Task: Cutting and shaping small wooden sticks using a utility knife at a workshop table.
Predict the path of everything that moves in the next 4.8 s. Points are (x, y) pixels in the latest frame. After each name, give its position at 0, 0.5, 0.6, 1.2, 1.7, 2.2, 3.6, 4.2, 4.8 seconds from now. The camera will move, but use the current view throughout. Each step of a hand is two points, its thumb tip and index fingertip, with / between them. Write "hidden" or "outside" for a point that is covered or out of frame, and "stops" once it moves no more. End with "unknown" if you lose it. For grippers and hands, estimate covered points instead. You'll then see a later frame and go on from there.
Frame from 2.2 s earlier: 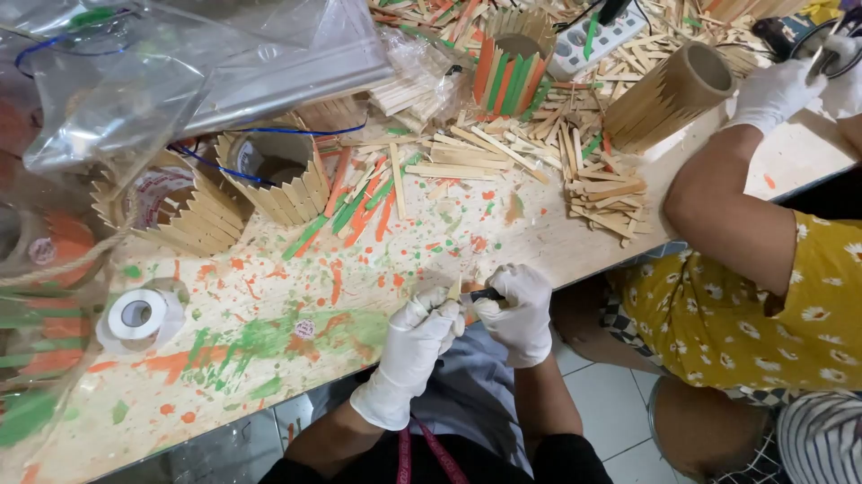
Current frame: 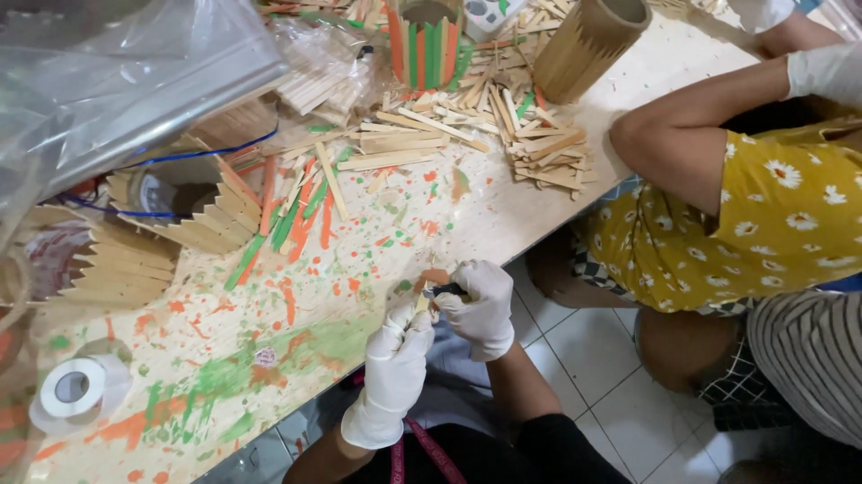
black utility knife: (451, 289) (485, 202) (493, 217) (490, 234) (411, 302) (409, 306) (456, 239) (447, 234) (435, 230)
small plain wooden stick: (422, 302) (471, 343) (432, 310) (363, 295) (355, 309) (369, 327) (350, 283) (323, 249) (323, 247)
left hand: (423, 319)/(427, 304) (457, 352)/(464, 342) (440, 335)/(445, 328) (373, 317)/(371, 306) (364, 317)/(354, 314) (369, 336)/(361, 339) (354, 288)/(371, 304) (324, 264)/(342, 266) (325, 263)/(337, 269)
right hand: (436, 282)/(464, 299) (481, 218)/(483, 238) (502, 227)/(514, 248) (491, 241)/(483, 262) (405, 298)/(415, 309) (408, 308)/(420, 315) (457, 241)/(458, 261) (457, 240)/(446, 252) (441, 233)/(436, 244)

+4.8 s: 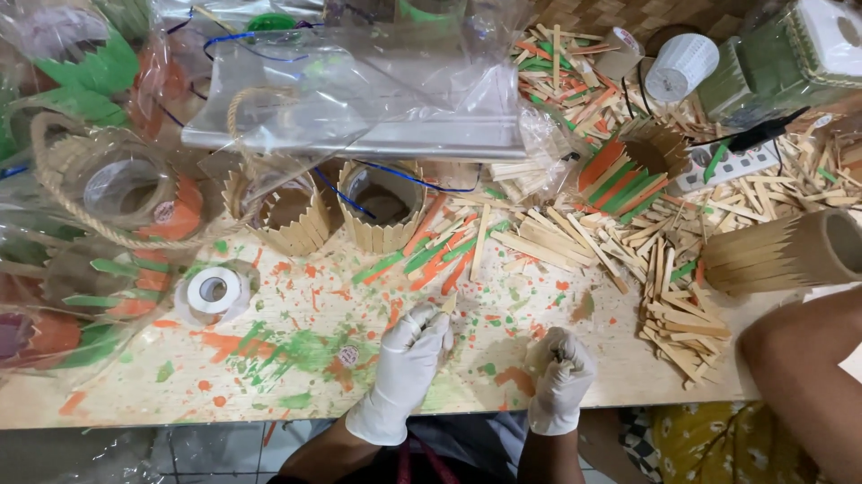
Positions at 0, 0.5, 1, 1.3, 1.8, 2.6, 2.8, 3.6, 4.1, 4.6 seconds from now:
black utility knife: (555, 354) (553, 354) (521, 354) (510, 361) (508, 334) (538, 343) (525, 370) (567, 388) (501, 378) (541, 345)
small plain wooden stick: (448, 304) (448, 303) (471, 340) (468, 352) (468, 330) (505, 403) (469, 368) (500, 403) (467, 369) (472, 355)
left hand: (443, 319)/(449, 330) (450, 325)/(456, 310) (463, 351)/(473, 370) (463, 368)/(464, 340) (461, 360)/(461, 339) (484, 409)/(488, 425) (465, 375)/(473, 399) (495, 416)/(493, 443) (463, 382)/(463, 356) (466, 373)/(462, 358)
right hand: (565, 366)/(543, 361) (557, 360)/(546, 366) (525, 354)/(547, 385) (507, 358)/(540, 390) (518, 316)/(544, 362) (530, 348)/(538, 374) (531, 366)/(535, 385) (571, 401)/(563, 400) (502, 378)/(509, 388) (537, 348)/(540, 366)

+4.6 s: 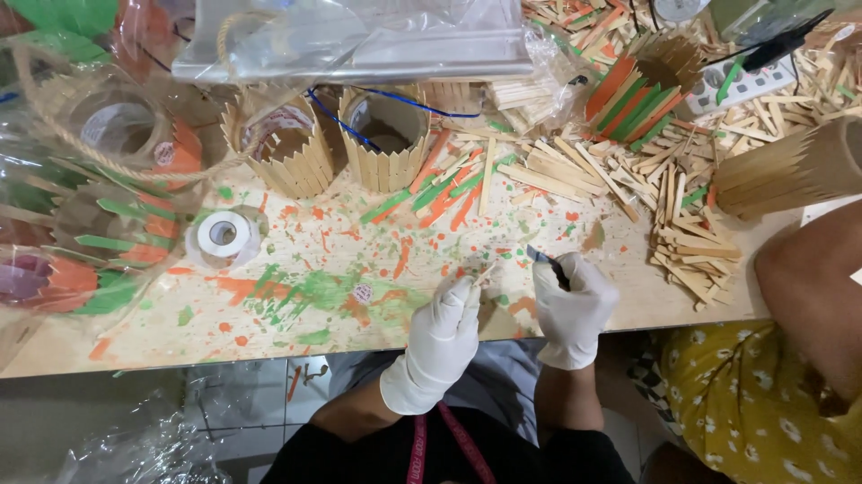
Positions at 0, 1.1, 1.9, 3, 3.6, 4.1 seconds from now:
black utility knife: (551, 265) (542, 293) (551, 294) (758, 322) (752, 249) (568, 187)
small plain wooden stick: (482, 276) (497, 291) (499, 297) hidden hidden hidden
left hand: (477, 294)/(472, 279) (487, 300)/(488, 314) (496, 303)/(495, 305) (475, 305)/(472, 314) (468, 300)/(457, 320) (472, 297)/(467, 295)
right hand: (546, 269)/(550, 285) (507, 287)/(511, 280) (514, 286)/(523, 277) (728, 292)/(727, 287) (739, 227)/(783, 216) (569, 204)/(565, 182)

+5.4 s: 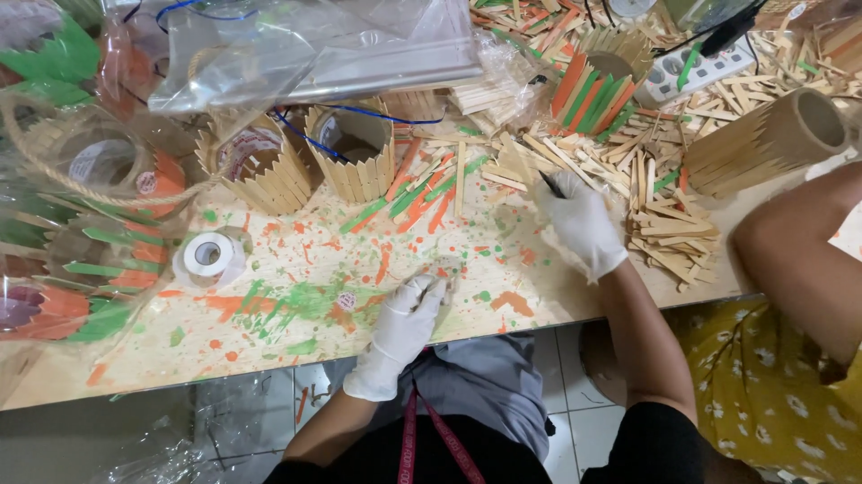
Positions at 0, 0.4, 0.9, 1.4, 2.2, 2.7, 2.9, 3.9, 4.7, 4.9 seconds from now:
black utility knife: (552, 186) (492, 296) (523, 278) (539, 267) (520, 270) (501, 298) (497, 299) (548, 229) (487, 300) (477, 299)
small plain wooden stick: (528, 172) (458, 267) (475, 283) (471, 277) (427, 268) (469, 296) (466, 294) (472, 318) (458, 299) (451, 299)
left hand: (442, 284)/(441, 289) (459, 275)/(453, 272) (469, 302)/(466, 298) (468, 300)/(463, 299) (427, 287)/(434, 296) (460, 312)/(460, 324) (453, 303)/(455, 323) (469, 343)/(468, 349) (450, 308)/(450, 335) (446, 311)/(442, 344)
right hand: (532, 202)/(531, 189) (471, 293)/(472, 292) (485, 277)/(491, 270) (498, 268)/(512, 270) (512, 273)/(497, 266) (493, 299)/(497, 291) (492, 306)/(495, 289) (541, 237)/(544, 250) (489, 293)/(491, 297) (484, 293)/(485, 294)

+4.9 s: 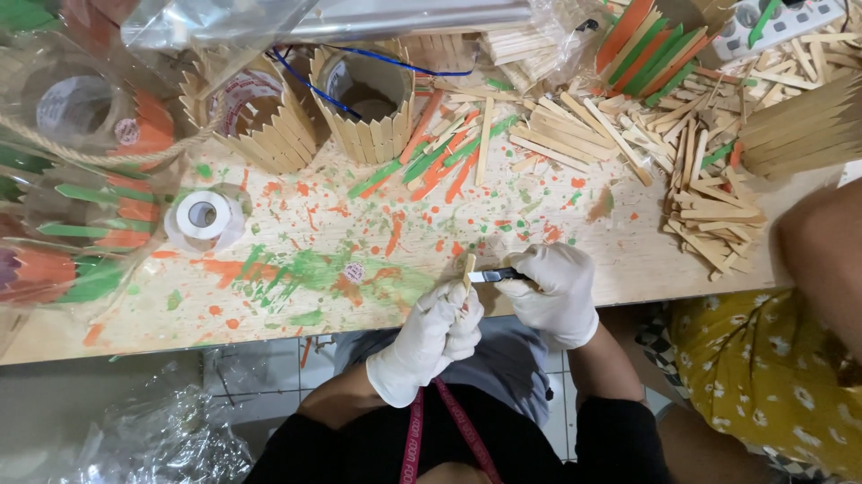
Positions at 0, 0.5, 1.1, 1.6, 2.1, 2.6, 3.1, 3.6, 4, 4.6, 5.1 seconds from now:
black utility knife: (498, 276) (527, 237) (500, 284) (517, 244) (507, 275) (504, 276) (501, 263) (516, 271) (500, 276) (507, 230) (501, 279)
small plain wooden stick: (469, 273) (484, 329) (468, 285) (463, 280) (469, 268) (468, 273) (463, 255) (480, 267) (467, 275) (468, 274) (470, 282)
left hand: (463, 286)/(457, 320) (478, 353)/(477, 367) (456, 305)/(446, 330) (454, 280)/(446, 312) (464, 281)/(470, 295) (466, 284)/(465, 313) (459, 270)/(460, 287) (471, 280)/(472, 300) (463, 289)/(465, 311) stops
right hand: (506, 269)/(507, 271) (532, 230)/(535, 242) (489, 275)/(495, 277) (513, 246)/(513, 246) (504, 270)/(505, 273) (498, 270)/(503, 275) (501, 256)/(512, 275) (495, 269)/(504, 272) (494, 269)/(503, 275) (505, 230)/(517, 232) (492, 274)/(498, 273)

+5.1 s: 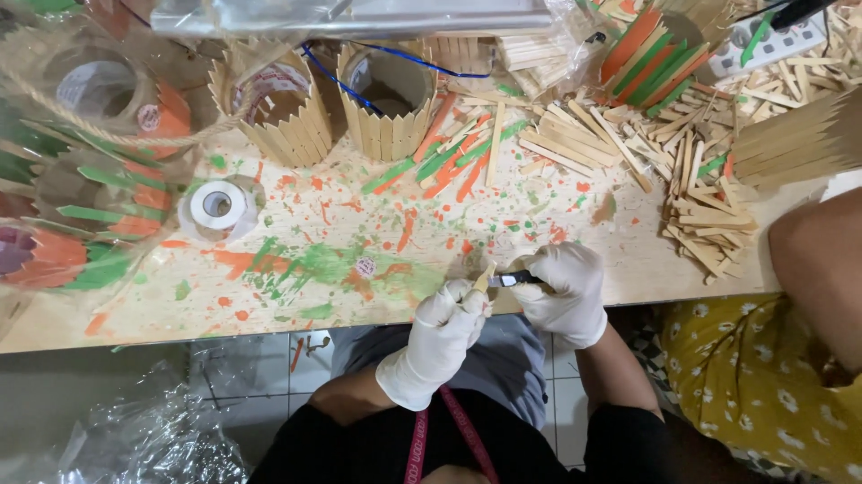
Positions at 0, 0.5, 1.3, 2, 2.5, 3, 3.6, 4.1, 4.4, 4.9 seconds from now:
black utility knife: (516, 278) (538, 169) (534, 221) (518, 275) (474, 258) (514, 221) (517, 283) (549, 261) (520, 280) (539, 214)
small plain wooden stick: (483, 281) (518, 329) (522, 323) (488, 275) (444, 268) (462, 272) (487, 289) (474, 272) (478, 279) (504, 295)
left hand: (480, 289)/(481, 307) (491, 338)/(490, 337) (484, 318)/(477, 328) (485, 292)/(482, 302) (442, 277)/(450, 296) (461, 284)/(463, 298) (487, 304)/(482, 321) (461, 284)/(467, 305) (480, 291)/(477, 302) (512, 330)/(519, 324)
right hand: (507, 273)/(512, 272) (525, 204)/(524, 221) (518, 240)/(523, 248) (504, 270)/(511, 272) (473, 254)/(492, 257) (511, 220)/(515, 232) (495, 280)/(508, 279) (538, 263)/(538, 268) (514, 283)/(515, 278) (543, 214)/(544, 238)

